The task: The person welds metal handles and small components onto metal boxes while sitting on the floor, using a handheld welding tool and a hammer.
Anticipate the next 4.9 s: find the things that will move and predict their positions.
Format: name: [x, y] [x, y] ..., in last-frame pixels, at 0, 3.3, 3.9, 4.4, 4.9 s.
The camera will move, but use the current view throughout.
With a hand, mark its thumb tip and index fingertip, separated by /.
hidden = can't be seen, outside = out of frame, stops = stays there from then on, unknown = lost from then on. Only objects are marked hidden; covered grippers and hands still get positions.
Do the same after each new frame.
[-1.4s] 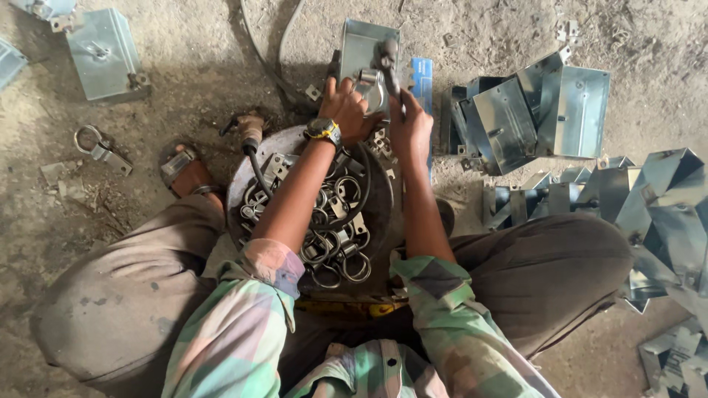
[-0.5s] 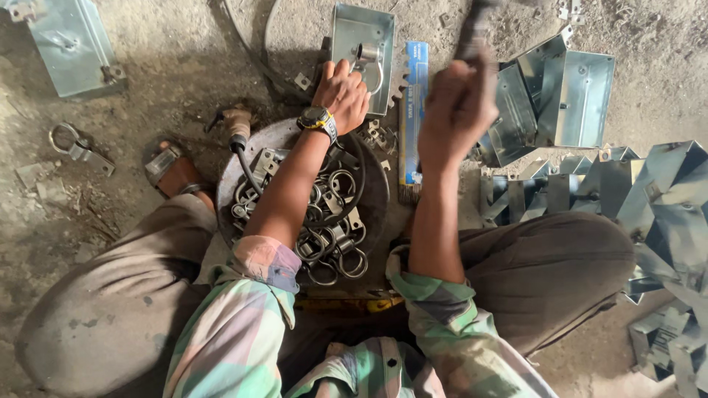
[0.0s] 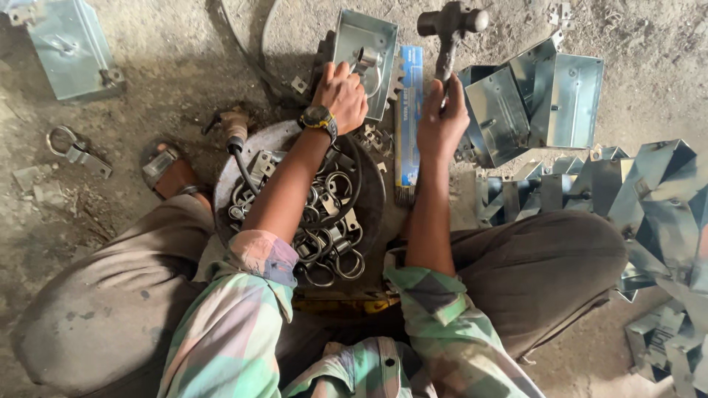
ball-peen hammer: [447, 49] [384, 70] [410, 142] [401, 164] [401, 164]
welding electrode holder: [233, 125] [233, 125] [233, 125] [222, 132] [424, 81]
metal box with ring handle: [364, 63] hidden hidden [73, 24] [220, 2]
right hand: [436, 82]/[438, 75] [382, 98]/[394, 87] [413, 165]/[415, 150] [223, 124]/[231, 139] [397, 113]/[413, 88]

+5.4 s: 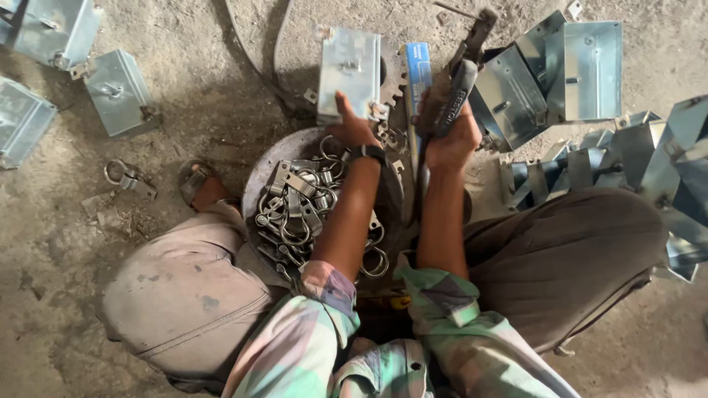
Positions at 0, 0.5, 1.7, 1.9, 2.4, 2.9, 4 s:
welding electrode holder: [456, 83] [456, 93] [391, 98] stops
metal box with ring handle: [350, 74] [362, 78] [364, 62] [366, 65] [366, 66] stops
left hand: [338, 91]/[338, 98] [362, 104]/[322, 119] [354, 57]/[359, 53] stops
right hand: [461, 112]/[445, 90] [460, 110]/[438, 100] [345, 114]/[394, 103] stops

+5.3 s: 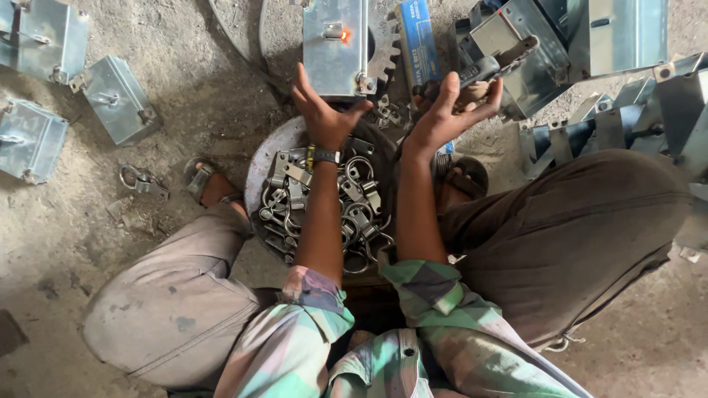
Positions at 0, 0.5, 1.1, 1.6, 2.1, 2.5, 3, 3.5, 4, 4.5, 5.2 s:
welding electrode holder: [478, 80] [486, 82] [476, 73] [474, 73] [471, 73] [455, 71] [387, 77] [339, 86] [334, 86] [339, 88] [341, 86]
metal box with ring handle: [335, 44] [309, 35] [245, 19] [250, 15] [251, 12] [262, 4] [325, 65] [308, 61] [311, 62] stops
left hand: [368, 98]/[296, 64] [313, 64]/[266, 55] [222, 95]/[261, 28] [216, 95]/[241, 30] [204, 72]/[250, 5] [274, 71]/[253, 34] [307, 110]/[255, 46] [283, 106]/[241, 54] [287, 107]/[248, 57] [290, 110]/[250, 60] [293, 113]/[253, 63]
right hand: [454, 77]/[495, 77] [470, 81]/[505, 81] [466, 77]/[499, 69] [461, 75]/[496, 67] [461, 71]/[495, 62] [450, 77]/[482, 54] [364, 107]/[403, 65] [319, 118]/[356, 76] [311, 117]/[350, 73] [313, 117]/[351, 77] [317, 114]/[353, 75]

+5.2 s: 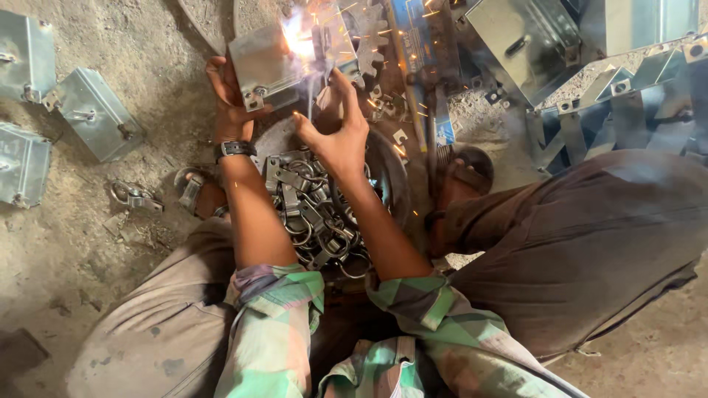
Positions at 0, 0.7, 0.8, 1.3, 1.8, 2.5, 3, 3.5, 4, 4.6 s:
welding electrode holder: [323, 83] [375, 72] [377, 69] outside [369, 17] [375, 16] [372, 15] [373, 13] [383, 28] [377, 26]
metal box with ring handle: [292, 55] [296, 50] [297, 49] [316, 17] [303, 11] [316, 8] [316, 4] [317, 8] [315, 13] [312, 18]
left hand: [273, 111]/[225, 56] [274, 106]/[232, 51] [271, 105]/[229, 49] [319, 45]/outside [315, 35]/outside [332, 27]/outside [330, 30]/outside [331, 30]/outside unknown
right hand: [299, 116]/[336, 70] [335, 104]/[390, 76] [341, 99]/[393, 68] [378, 45]/outside [385, 68]/outside [386, 64]/outside [381, 62]/[359, 27] [387, 59]/outside [388, 61]/[363, 8] [384, 60]/[365, 30]

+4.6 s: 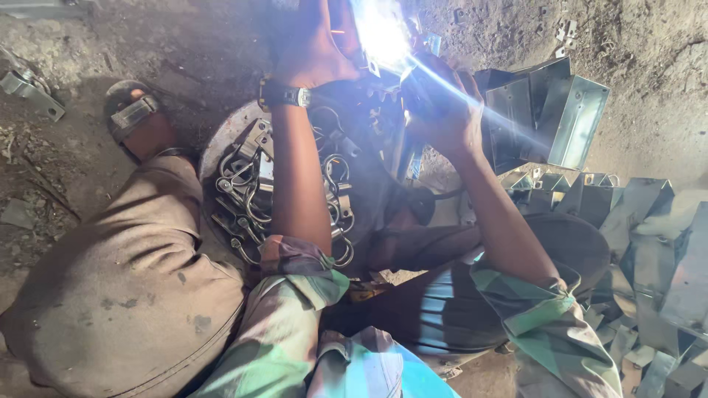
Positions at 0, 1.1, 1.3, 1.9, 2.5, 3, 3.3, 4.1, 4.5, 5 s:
welding electrode holder: [426, 84] [531, 59] [529, 71] [520, 65] [516, 54] [665, 123] outside [664, 156] [446, 127] [369, 139]
metal box with ring handle: [363, 39] [367, 34] [375, 45] outside hidden hidden hidden hidden hidden hidden
slotted open metal box: [575, 122] [575, 122] [575, 122] [575, 122] [575, 122] [575, 122] [575, 122] [525, 72] [390, 74] [375, 53]
left hand: [358, 67]/outside [341, 69]/outside [354, 81]/[341, 5] outside outside [401, 87]/[398, 74] [496, 157]/[512, 130] [423, 87]/[428, 95] [329, 101]/[329, 101] [262, 95]/[252, 88]
right hand: [415, 110]/[416, 81] [493, 87]/[547, 39] [505, 96]/[547, 37] [514, 61]/[536, 37] [511, 55]/[530, 35] [657, 121]/[634, 110] outside [661, 152]/[633, 115] [460, 109]/[438, 108] [371, 120]/[366, 125]

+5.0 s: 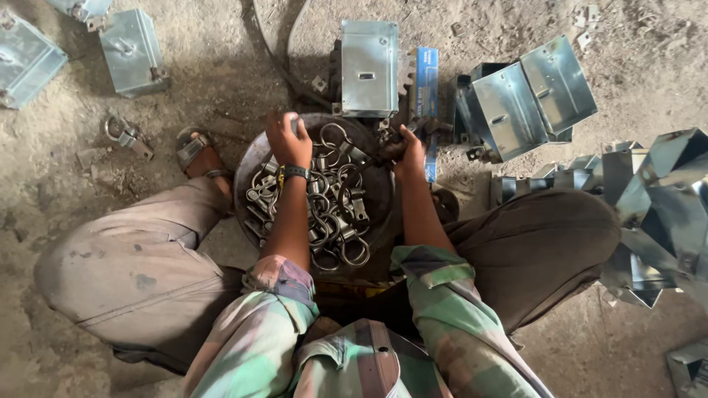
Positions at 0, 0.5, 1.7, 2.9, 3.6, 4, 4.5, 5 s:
welding electrode holder: [400, 144] [340, 82] hidden [242, 104] stops
slotted open metal box: [368, 67] [368, 67] outside [372, 48] [372, 48] [373, 51] [373, 45] [364, 51]
metal ring handle with bracket: hidden hidden hidden hidden [386, 31] [392, 40] [369, 57] [369, 60]
left hand: [301, 119]/[294, 114] [330, 160]/[318, 147] outside [302, 48]/[299, 38] [332, 53]/[326, 42] [361, 97]/[345, 86] [370, 83]/[353, 44] [372, 115]/[374, 62]
right hand: [403, 127]/[400, 133] [353, 96]/[364, 74] [248, 73]/[254, 60] [336, 141]/[342, 118] [370, 48]/[382, 38] [381, 46]/[386, 34] [377, 55]/[375, 46] [387, 66]/[396, 39]

